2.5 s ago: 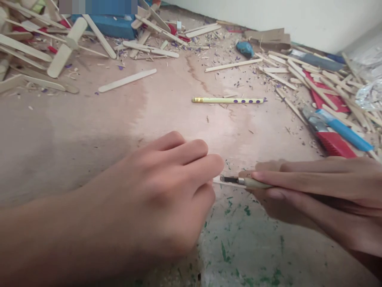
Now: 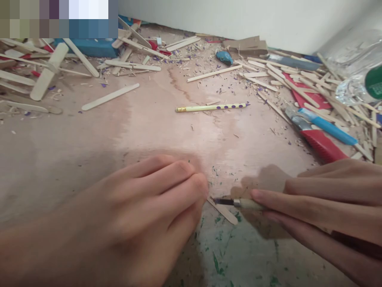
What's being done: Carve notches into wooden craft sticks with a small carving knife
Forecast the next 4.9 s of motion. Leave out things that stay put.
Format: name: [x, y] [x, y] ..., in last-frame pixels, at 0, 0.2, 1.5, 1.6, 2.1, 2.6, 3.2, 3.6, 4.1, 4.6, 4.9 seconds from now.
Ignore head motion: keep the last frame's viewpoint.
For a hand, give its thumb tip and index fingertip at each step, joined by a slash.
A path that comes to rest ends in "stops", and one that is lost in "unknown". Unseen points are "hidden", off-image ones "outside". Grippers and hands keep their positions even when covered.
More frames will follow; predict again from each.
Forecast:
small carving knife with wooden handle: [263, 208] [265, 210] [259, 200] [258, 199] [256, 198] [257, 199] [257, 202] [258, 198] [262, 200] stops
left hand: [194, 206]/[192, 223] [196, 211]/[188, 227] [196, 200]/[185, 231] [196, 200]/[185, 231] [200, 201]/[185, 230] [199, 203]/[184, 234] [199, 206]/[177, 241] [198, 202]/[178, 237] [198, 204]/[181, 232] [204, 216]/[185, 243] [189, 198]/[190, 222]
right hand: [272, 215]/[243, 211] [282, 210]/[254, 216] [265, 202]/[237, 201] [264, 197]/[235, 201] [272, 198]/[234, 195] [265, 202]/[232, 196] [270, 206]/[236, 198] [273, 203]/[236, 196] [261, 204]/[236, 198] [267, 207]/[237, 202] [276, 205]/[241, 200]

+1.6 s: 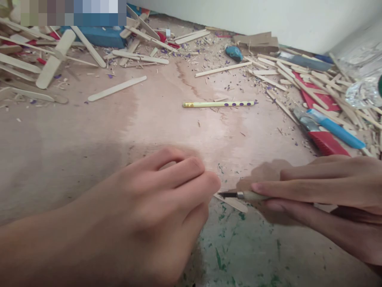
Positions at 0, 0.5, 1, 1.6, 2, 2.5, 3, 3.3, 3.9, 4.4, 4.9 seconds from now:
small carving knife with wooden handle: [266, 199] [264, 198] [264, 198] [264, 202] [265, 198] [270, 199] [273, 202] [272, 201] [267, 206] [260, 204] [260, 202]
left hand: [203, 197]/[190, 227] [206, 198]/[189, 226] [206, 200]/[188, 230] [206, 203]/[182, 236] [205, 199]/[183, 232] [204, 201]/[185, 227] [211, 213]/[190, 239] [196, 194]/[195, 218] [202, 189]/[192, 209] [206, 188]/[197, 206] [207, 185]/[197, 205]
right hand: [271, 197]/[243, 199] [278, 198]/[241, 193] [272, 202]/[239, 194] [277, 206]/[242, 196] [280, 203]/[243, 194] [267, 204]/[243, 196] [274, 207]/[244, 201] [283, 205]/[248, 199] [285, 209]/[244, 199] [266, 205]/[231, 197] [260, 212]/[221, 194]

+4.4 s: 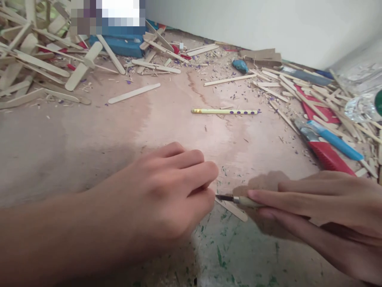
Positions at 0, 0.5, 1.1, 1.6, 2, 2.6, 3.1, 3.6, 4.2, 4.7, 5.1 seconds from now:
small carving knife with wooden handle: [261, 204] [261, 201] [263, 202] [260, 202] [259, 202] [260, 198] [259, 197] [259, 198] [256, 199] [257, 198] [254, 199]
left hand: [212, 186]/[201, 204] [213, 184]/[201, 203] [214, 187]/[200, 206] [198, 186]/[197, 210] [195, 187]/[199, 209] [199, 187]/[192, 211] [196, 190]/[193, 212] [194, 189]/[192, 211] [198, 189]/[196, 211] [197, 190]/[197, 210] [200, 191]/[197, 212]
right hand: [266, 206]/[235, 196] [261, 212]/[226, 192] [268, 207]/[234, 188] [259, 211]/[237, 203] [259, 209]/[234, 202] [260, 204]/[233, 193] [258, 206]/[232, 197] [256, 204]/[233, 197] [256, 206]/[236, 197] [258, 206]/[237, 197] [255, 206]/[235, 194]

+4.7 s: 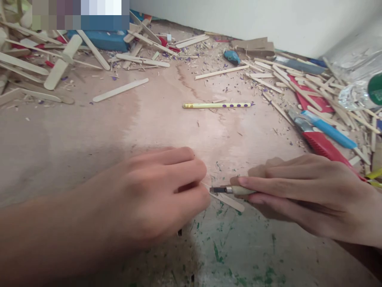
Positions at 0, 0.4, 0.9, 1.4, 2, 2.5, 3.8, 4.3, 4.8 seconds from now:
small carving knife with wooden handle: [252, 191] [250, 193] [267, 199] [270, 178] [264, 193] [279, 162] [379, 185] [323, 176] [293, 172]
notched wooden craft stick: [217, 195] [216, 196] [216, 192] [217, 191] [217, 193] [218, 184] hidden hidden hidden
left hand: [190, 187]/[192, 207] [193, 188]/[192, 209] [193, 185]/[188, 208] [195, 186]/[188, 212] [197, 188]/[186, 216] [191, 182]/[214, 185] [207, 186]/[208, 169] unknown
right hand: [252, 199]/[232, 191] [250, 200]/[230, 189] [269, 204]/[249, 199] [264, 188]/[245, 176] [263, 201]/[236, 194] [266, 164]/[253, 161] [252, 149]/[232, 148] unknown

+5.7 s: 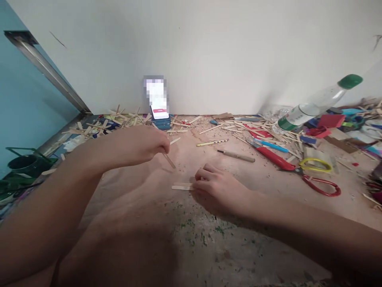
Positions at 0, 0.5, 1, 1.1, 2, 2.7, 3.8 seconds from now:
notched wooden craft stick: [186, 187] [206, 146] [215, 137] [212, 141] [207, 147] [200, 158] [206, 169]
thin wooden stick: [168, 158] [185, 135] [193, 136] [192, 136] [196, 142] [175, 142] [196, 153]
left hand: [162, 151]/[163, 160] [183, 136]/[177, 137] [191, 136]/[187, 135] [191, 135]/[187, 133] [200, 144]/[196, 139] [192, 139]/[187, 133] [199, 174]/[195, 169]
right hand: [191, 196]/[196, 192] [205, 156]/[206, 151] [218, 144]/[216, 142] [216, 147]/[214, 145] [209, 153]/[206, 154] [200, 167]/[200, 168] [222, 155]/[222, 149]

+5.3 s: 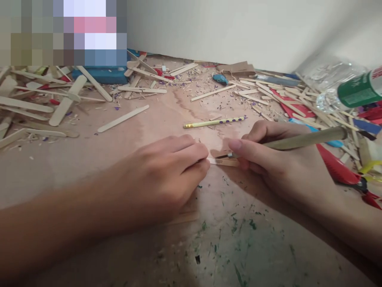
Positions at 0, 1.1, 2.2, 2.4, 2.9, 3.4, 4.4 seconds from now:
small carving knife with wooden handle: [284, 143] [284, 146] [288, 149] [288, 149] [289, 147] [285, 148] [291, 155]
left hand: [206, 171]/[201, 179] [208, 175]/[209, 167] [210, 188]/[197, 181] [210, 187]/[198, 179] [209, 186]/[198, 180] [212, 183]/[200, 179] [206, 186]/[193, 184]
right hand: [216, 138]/[246, 163] [220, 146]/[246, 164] [219, 150]/[252, 166] [219, 149]/[257, 166] [227, 142]/[260, 164] [214, 149]/[248, 167] [219, 152]/[258, 170]

